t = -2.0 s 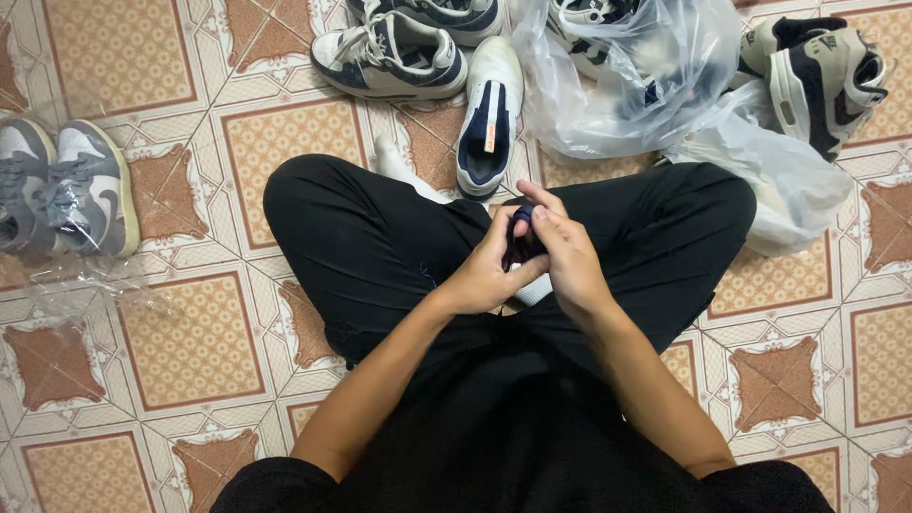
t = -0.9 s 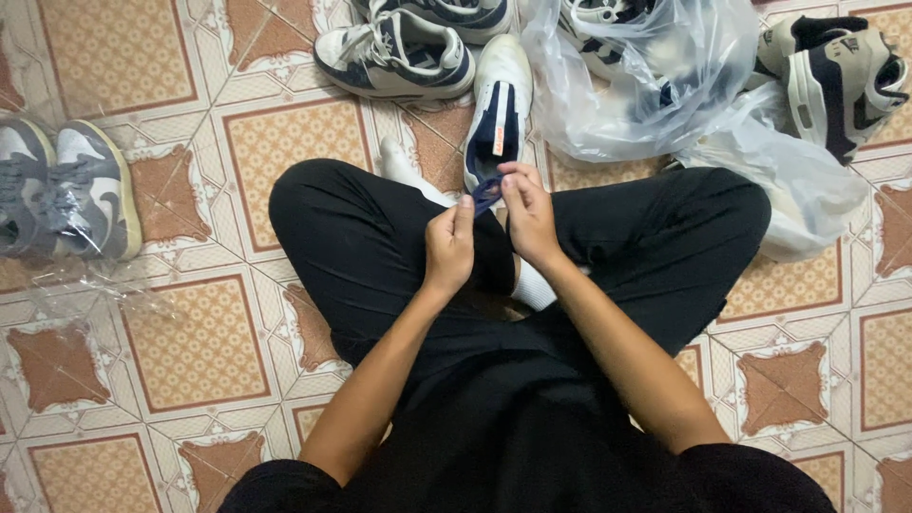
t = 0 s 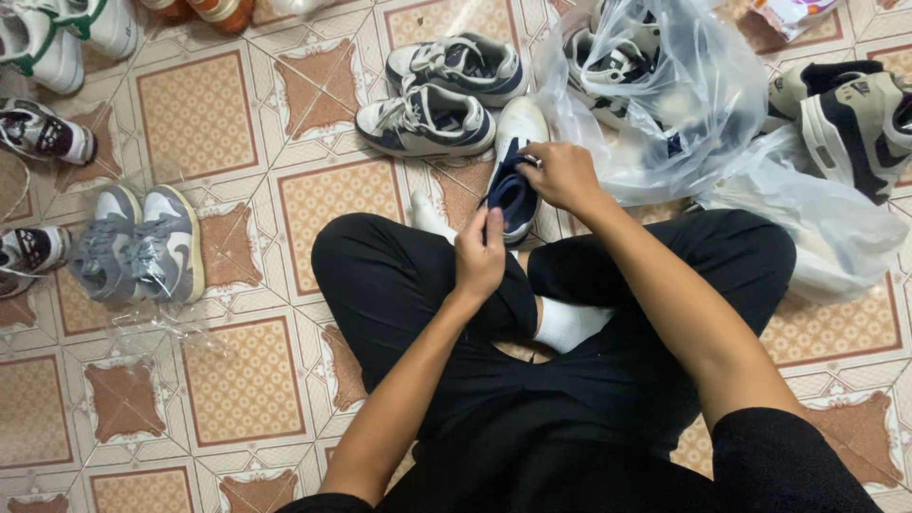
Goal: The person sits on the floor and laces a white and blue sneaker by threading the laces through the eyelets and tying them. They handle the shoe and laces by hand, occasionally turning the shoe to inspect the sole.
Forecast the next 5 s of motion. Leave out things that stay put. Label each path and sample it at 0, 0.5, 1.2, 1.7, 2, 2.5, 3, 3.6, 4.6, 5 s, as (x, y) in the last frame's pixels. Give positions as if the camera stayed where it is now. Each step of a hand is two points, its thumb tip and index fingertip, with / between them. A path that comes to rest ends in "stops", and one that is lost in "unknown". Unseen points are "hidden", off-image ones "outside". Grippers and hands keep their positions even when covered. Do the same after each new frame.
bundled navy shoelace: (504, 197) (512, 156) (525, 196) (525, 199) (522, 189) hidden hidden hidden hidden hidden
left hand: (492, 210)/(499, 232) (500, 167)/(506, 179) (525, 205)/(512, 208) (529, 203)/(530, 200) (533, 198)/(527, 191) (529, 199)/(523, 191) (521, 202)/(520, 201) (524, 200)/(478, 148) (526, 204)/(520, 195) (527, 205)/(520, 195)

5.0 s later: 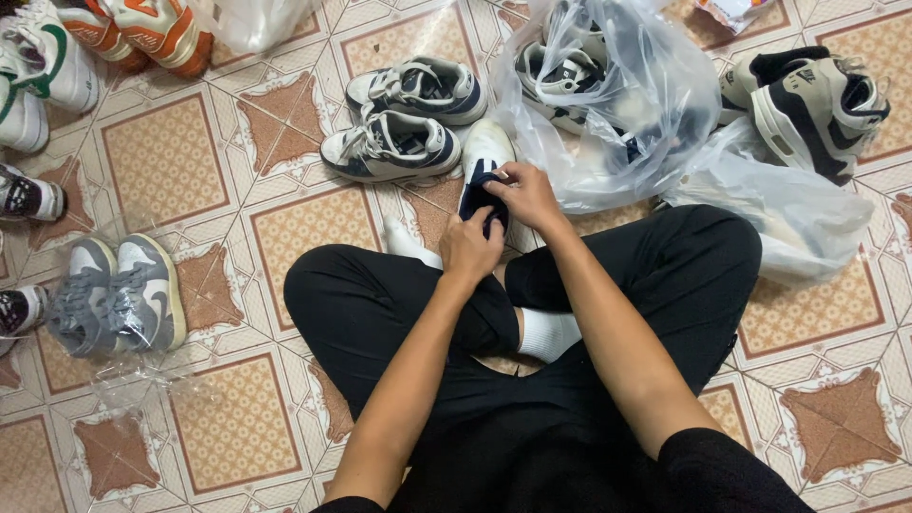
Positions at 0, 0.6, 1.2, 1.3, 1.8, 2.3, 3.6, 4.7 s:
white and navy sneaker without laces: (484, 185) (488, 183) (492, 190) (490, 192) (480, 203) (474, 201) (466, 207) (501, 265)
white and navy laced sneaker: hidden hidden hidden hidden (622, 170) (622, 153) (601, 161) (609, 122)
translucent plastic bag of shoes: (607, 105) (607, 105) (607, 105) (607, 105) (607, 105) (604, 109) (591, 124) (598, 152)
navy shoelace: hidden hidden hidden hidden hidden hidden (609, 153) (634, 124)
left hand: (496, 221)/(490, 211) (498, 227)/(494, 218) (492, 223)/(493, 217) (493, 223)/(495, 217) (501, 231)/(502, 225) (506, 234)/(506, 226) (512, 238)/(509, 226) (580, 221)/(572, 198)
right hand: (487, 183)/(489, 174) (489, 195)/(491, 183) (570, 153)/(581, 135) (595, 153)/(605, 136) (621, 169)/(613, 158) (621, 146)/(658, 136) (618, 156)/(634, 155) (660, 119)/(662, 132)

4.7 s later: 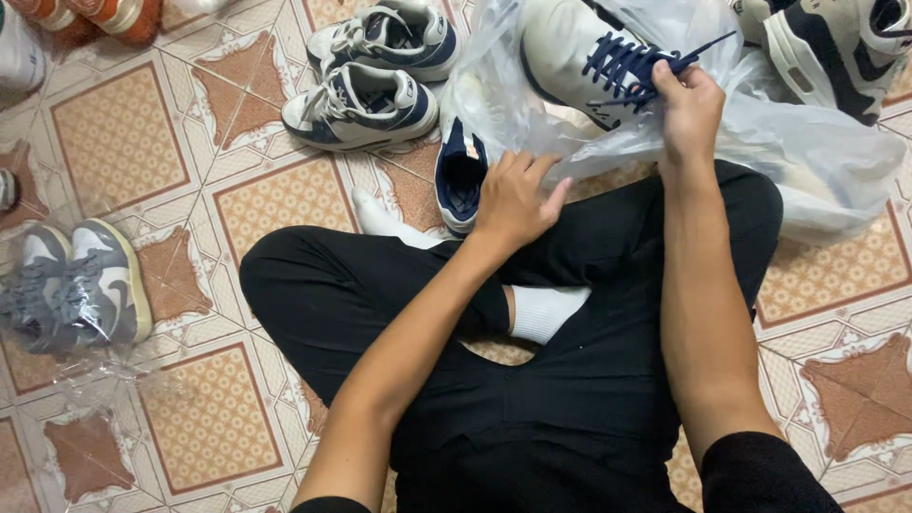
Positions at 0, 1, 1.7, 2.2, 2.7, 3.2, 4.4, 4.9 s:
white and navy laced sneaker: (598, 68) (503, 152) (506, 151) (500, 151) (498, 154) (501, 155) stops
navy shoelace: (627, 68) (506, 156) (512, 164) (509, 171) (507, 166) stops
left hand: (567, 182)/(558, 157) (539, 207)/(513, 176) (505, 174)/(508, 152) (491, 177)/(492, 166) (481, 178)/(483, 169) (467, 187)/(470, 179) (410, 194)/(411, 192) (412, 193)/(411, 189)
right hand: (656, 61)/(659, 76) (520, 154)/(539, 135) (524, 173)/(514, 161) (526, 181)/(517, 143) (533, 177)/(523, 143) (535, 169)/(522, 144) (557, 154)/(548, 127) (551, 157)/(536, 155)

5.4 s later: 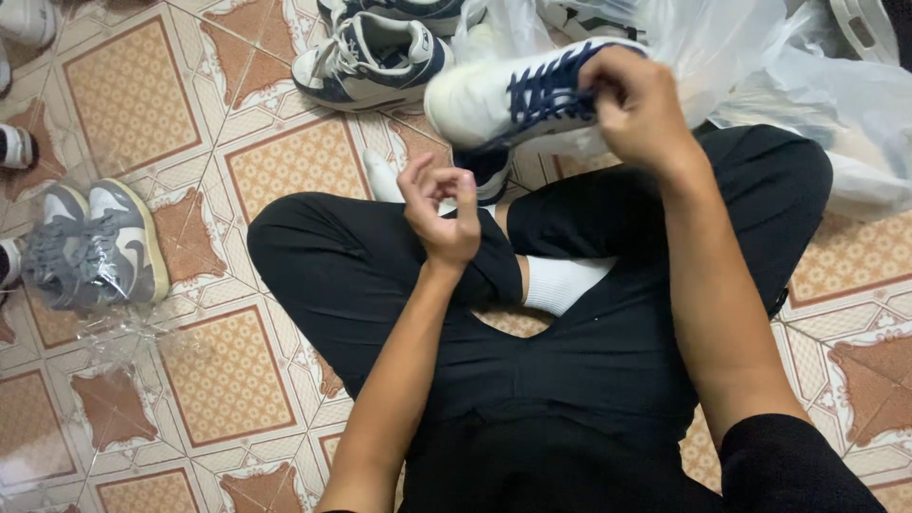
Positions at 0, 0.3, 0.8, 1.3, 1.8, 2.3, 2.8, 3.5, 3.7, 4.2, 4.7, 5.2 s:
white and navy laced sneaker: (530, 93) (555, 108) (608, 139) (550, 176) (569, 190) (535, 180) (531, 179) (537, 175) (527, 176) (512, 177) (533, 179) (536, 179)
navy shoelace: (544, 94) (592, 114) (704, 161) (612, 195) (607, 224) (554, 185) (563, 182) (593, 174) (588, 172) (574, 169) (571, 165) (564, 174)
left hand: (464, 175)/(434, 156) (410, 165)/(413, 163) (427, 314)/(427, 296) (413, 251)/(412, 255) (413, 130)/(403, 99) (534, 223)/(543, 182) (528, 184)/(534, 176) (551, 200)/(550, 194) (521, 181)/(537, 193) (538, 332)/(540, 320) (545, 197)/(540, 180) (533, 181)/(528, 189)

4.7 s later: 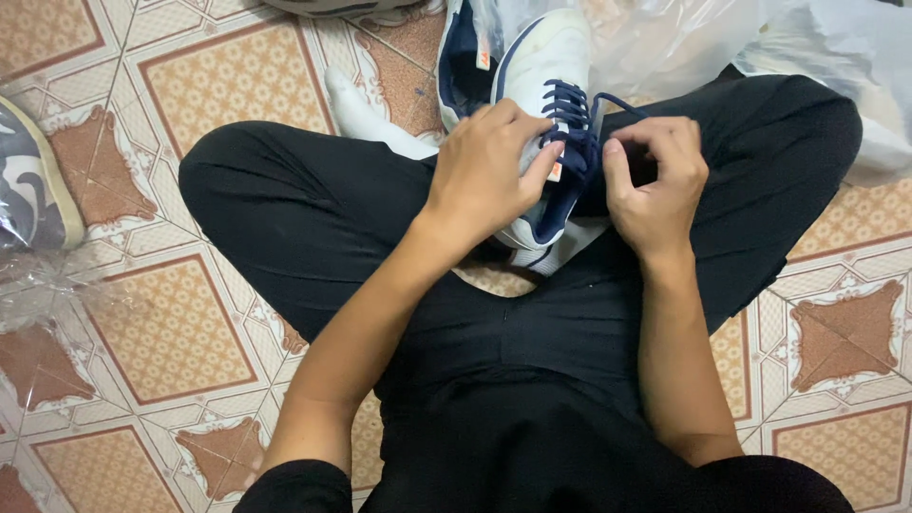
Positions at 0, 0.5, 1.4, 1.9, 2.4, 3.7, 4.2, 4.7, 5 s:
white and navy laced sneaker: (549, 128) (549, 127) (560, 140) (561, 148) (550, 153) (528, 149) (535, 148) (521, 132) (528, 123)
navy shoelace: (587, 111) (575, 123) (578, 136) (580, 164) (576, 149) (551, 141) (556, 134) (547, 109) (551, 107)
left hand: (555, 150)/(549, 127) (544, 130)/(535, 138) (531, 126)/(531, 137) (513, 173)/(527, 141) (509, 156)/(511, 140) (407, 66)/(402, 100) (473, 128)/(424, 128) (418, 86)/(424, 88) (399, 43)/(410, 33)
right hand: (614, 140)/(616, 142) (600, 156)/(592, 164) (609, 179)/(644, 140) (643, 177)/(664, 168) (677, 150)/(683, 152) (831, 135)/(798, 196) (845, 137)/(816, 198) (793, 137)/(791, 203) (785, 139)/(781, 199)

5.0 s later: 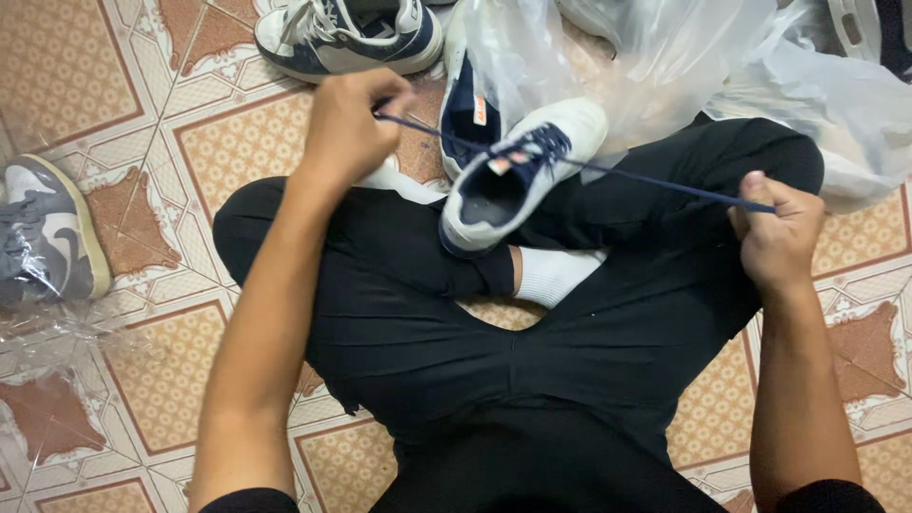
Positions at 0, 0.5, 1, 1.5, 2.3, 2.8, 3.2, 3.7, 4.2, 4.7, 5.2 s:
white and navy laced sneaker: (522, 168) (520, 171) (539, 155) (533, 158) (531, 157) (531, 155) (534, 153) (537, 156) (540, 154) stops
navy shoelace: (542, 154) (545, 163) (547, 146) (543, 147) (552, 145) (555, 145) (553, 143) (560, 151) (568, 157) (589, 148) (592, 151)
left hand: (406, 106)/(415, 98) (520, 392)/(525, 353) (540, 234)/(563, 184) (522, 209)/(515, 199) (541, 197)/(521, 200) (541, 196)/(520, 200) (540, 197)/(519, 199) (537, 200)/(517, 201) (542, 203)/(523, 201) stops
right hand: (752, 173)/(757, 226) (692, 252)/(744, 280) (556, 430)/(519, 376) (558, 180)/(561, 169) (577, 167)/(572, 173) (585, 153)/(583, 154) (582, 149)/(587, 137) (585, 167)/(621, 154) (608, 183)/(630, 147) (649, 104)/(686, 103) (737, 103)/(701, 127)

